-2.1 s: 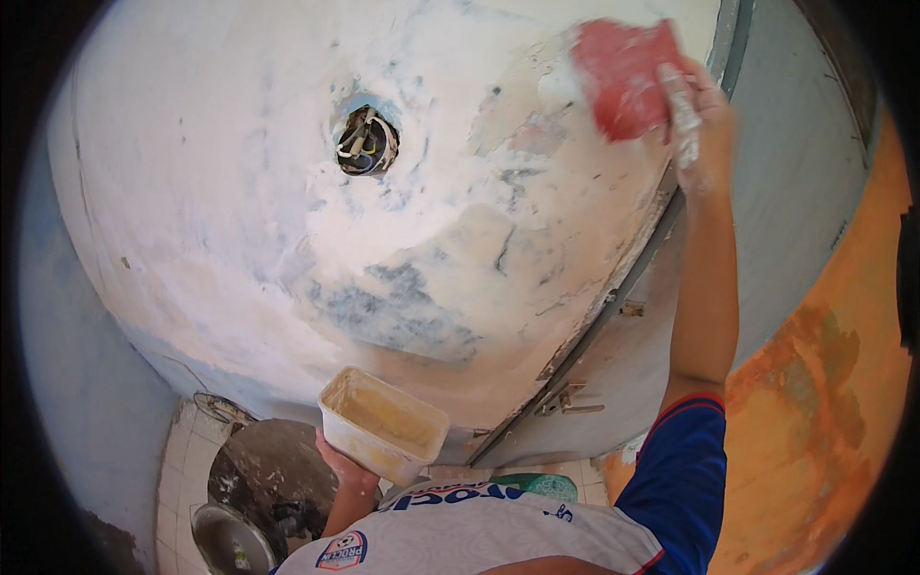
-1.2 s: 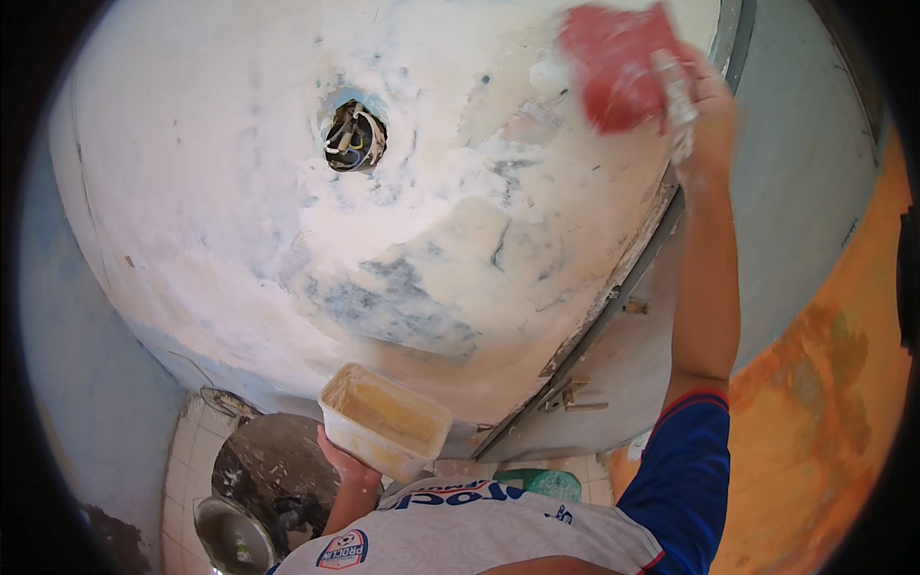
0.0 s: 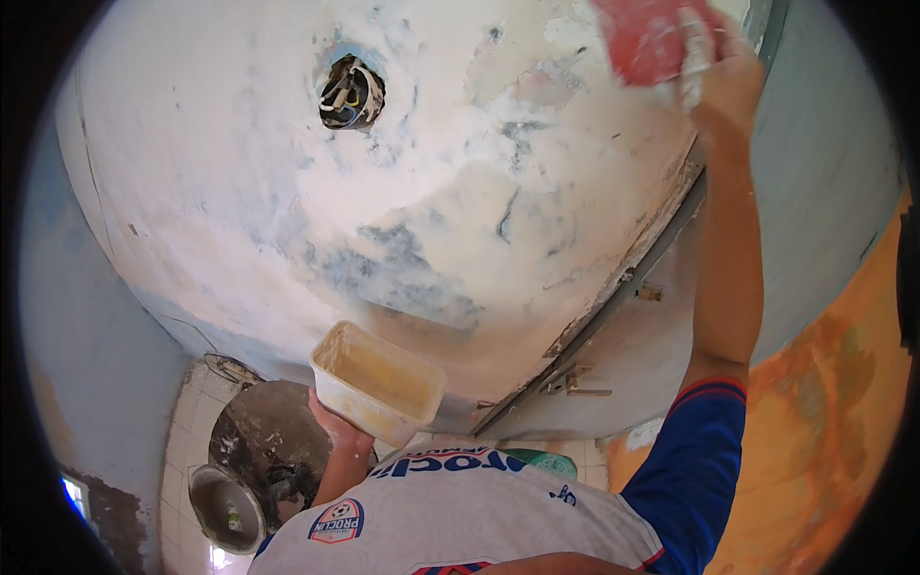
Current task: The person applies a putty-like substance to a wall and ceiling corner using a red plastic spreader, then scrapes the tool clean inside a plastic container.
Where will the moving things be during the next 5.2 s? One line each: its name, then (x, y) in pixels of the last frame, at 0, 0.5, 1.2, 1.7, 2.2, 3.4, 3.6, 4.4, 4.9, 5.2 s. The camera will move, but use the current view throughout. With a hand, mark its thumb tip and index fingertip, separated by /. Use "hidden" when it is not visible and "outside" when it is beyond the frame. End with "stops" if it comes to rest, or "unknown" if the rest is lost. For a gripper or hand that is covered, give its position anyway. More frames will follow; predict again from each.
red plastic spreader: (651, 30) (642, 28) (591, 58) (636, 24) (626, 52) (561, 111) (566, 124) (565, 115) (554, 108) (566, 96)
white rectangular plastic container: (375, 382) (381, 380) (376, 394) (379, 412) (367, 436) (347, 460) (346, 460) stops
left hand: (313, 390)/(337, 361) (316, 388)/(342, 360) (314, 404)/(339, 377) (314, 420)/(338, 393) (306, 444)/(332, 419) (287, 470)/(309, 444) stops
right hand: (679, 19)/(680, 11) (670, 17)/(667, 9) (645, 29)/(644, 19) (653, 23)/(661, 14) (647, 61)/(650, 55) (595, 118)/(603, 109) (599, 125)/(605, 116) (575, 120)/(591, 86) (566, 119)/(586, 87) (571, 111)/(592, 76)

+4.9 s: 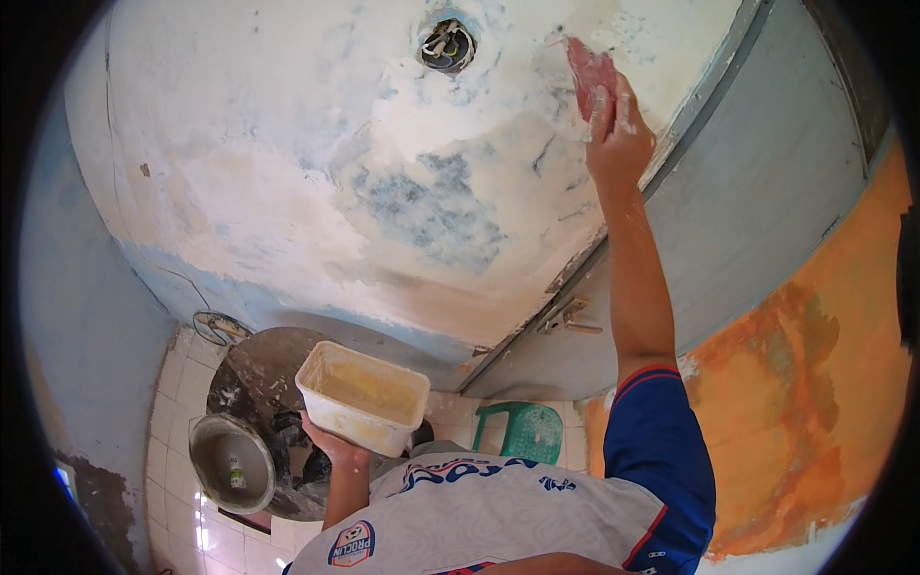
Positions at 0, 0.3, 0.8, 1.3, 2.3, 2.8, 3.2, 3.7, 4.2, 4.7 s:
red plastic spreader: (592, 82) (602, 76) (601, 81) (605, 84) (673, 63) (649, 62) (630, 66) (647, 58) (582, 72) (661, 44)
white rectangular plastic container: (362, 397) (362, 396) (362, 394) (363, 393) (378, 381) (387, 342) (388, 334) (388, 323) stops
right hand: (600, 89)/(613, 72) (605, 85)/(619, 66) (606, 90)/(617, 68) (608, 105)/(607, 73) (664, 71)/(667, 66) (649, 72)/(651, 68) (637, 72)/(637, 66) (645, 67)/(650, 61) (622, 66)/(627, 56) (653, 51)/(655, 43)

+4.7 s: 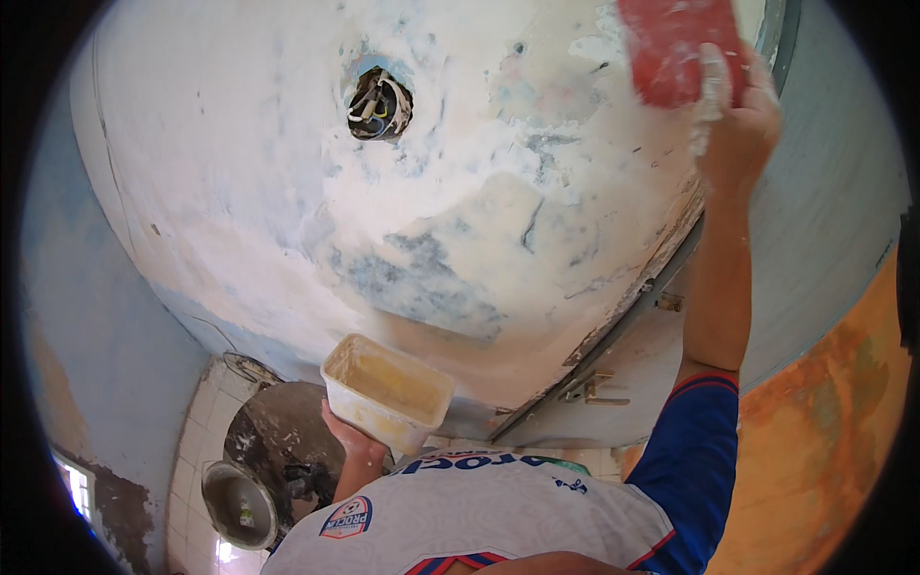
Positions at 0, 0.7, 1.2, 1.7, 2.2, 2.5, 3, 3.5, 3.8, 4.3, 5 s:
red plastic spreader: (680, 46) (697, 46) (675, 104) (599, 145) (634, 80) (556, 127) (703, 56) (606, 60) (735, 54) (675, 231) (509, 429)
white rectangular plastic container: (389, 391) (388, 393) (392, 391) (395, 395) (415, 401) (411, 406) (391, 431) (341, 479) (333, 479) (349, 474) (376, 480)
right hand: (670, 57)/(672, 45) (706, 57)/(699, 41) (702, 108)/(700, 89) (648, 140)/(651, 124) (665, 81)/(668, 70) (604, 111)/(614, 93) (716, 59)/(714, 45) (629, 68)/(629, 62) (721, 57)/(725, 57) (677, 253)/(685, 237) (519, 447)/(525, 429)

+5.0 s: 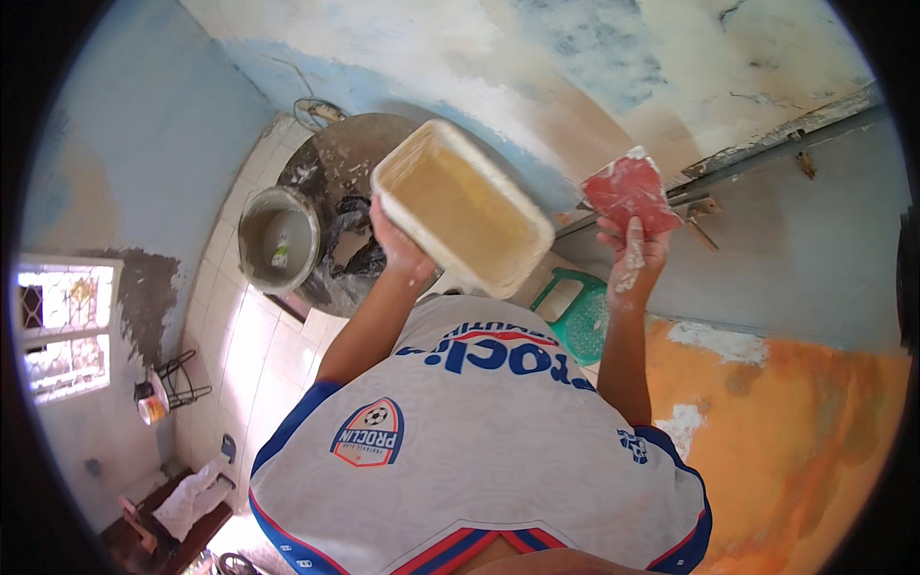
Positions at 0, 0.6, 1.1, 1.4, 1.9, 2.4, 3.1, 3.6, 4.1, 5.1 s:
red plastic spreader: (630, 196) (669, 283) (583, 327) (491, 338) (299, 358) (251, 351) (245, 334) (250, 344) (250, 360) (249, 348)
white rectangular plastic container: (461, 207) (538, 257) (515, 291) (462, 305) (334, 333) (276, 343) (274, 333) stops
left hand: (378, 192)/(418, 160) (465, 212)/(513, 190) (424, 282)/(470, 243) (366, 327)/(402, 274) (258, 357)/(277, 309) (211, 358)/(227, 314) (211, 344)/(229, 303) stops
right hand: (635, 218)/(644, 204) (686, 313)/(691, 310) (615, 333)/(601, 337) (526, 351)/(501, 327) (327, 363)/(308, 350) (272, 363)/(254, 341) (271, 349)/(248, 323) (278, 357)/(251, 329) (277, 367)/(252, 343) (270, 355)/(246, 333)

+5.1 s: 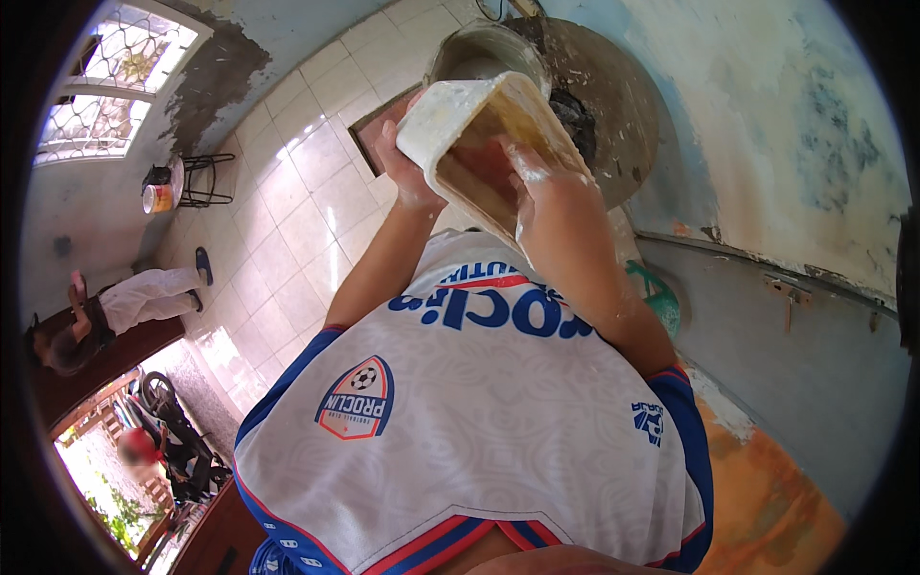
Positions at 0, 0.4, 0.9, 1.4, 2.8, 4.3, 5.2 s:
red plastic spreader: (493, 160) (532, 150) (639, 174) (690, 202) (618, 132) (499, 71) (458, 96)
white rectangular plastic container: (493, 157) (515, 154) (604, 165) (652, 192) (602, 161) (498, 94) (480, 110)
left hand: (381, 122)/(437, 91) (401, 118)/(454, 83) (494, 116)/(553, 94) (574, 153)/(612, 124) (516, 120)/(549, 92) (402, 49)/(455, 29) (375, 71)/(430, 47)
right hand: (526, 185)/(505, 141) (555, 186)/(546, 120) (640, 210)/(642, 147) (704, 222)/(699, 181) (641, 163)/(626, 105) (521, 92)/(514, 55) (475, 116)/(467, 74)

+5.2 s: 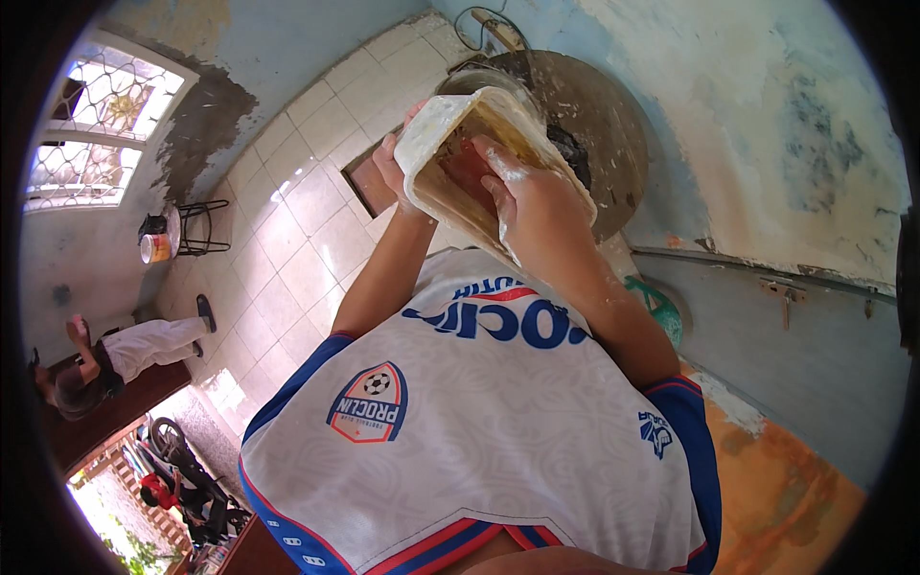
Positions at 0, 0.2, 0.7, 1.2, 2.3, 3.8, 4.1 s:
red plastic spreader: (473, 167) (469, 169) (474, 200) (481, 203) (614, 217) (599, 214) (534, 200)
white rectangular plastic container: (489, 170) (486, 173) (484, 188) (495, 188) (598, 202) (587, 212) (525, 186)
left hand: (382, 135)/(433, 105) (379, 141)/(429, 110) (374, 159)/(423, 120) (389, 164)/(431, 127) (503, 179)/(528, 120) (490, 219)/(508, 159) (418, 189)/(438, 134)
right hand: (492, 186)/(480, 142) (485, 183)/(473, 142) (502, 216)/(476, 179) (510, 215)/(484, 178) (625, 232)/(615, 182) (625, 231)/(591, 188) (569, 203)/(524, 167)

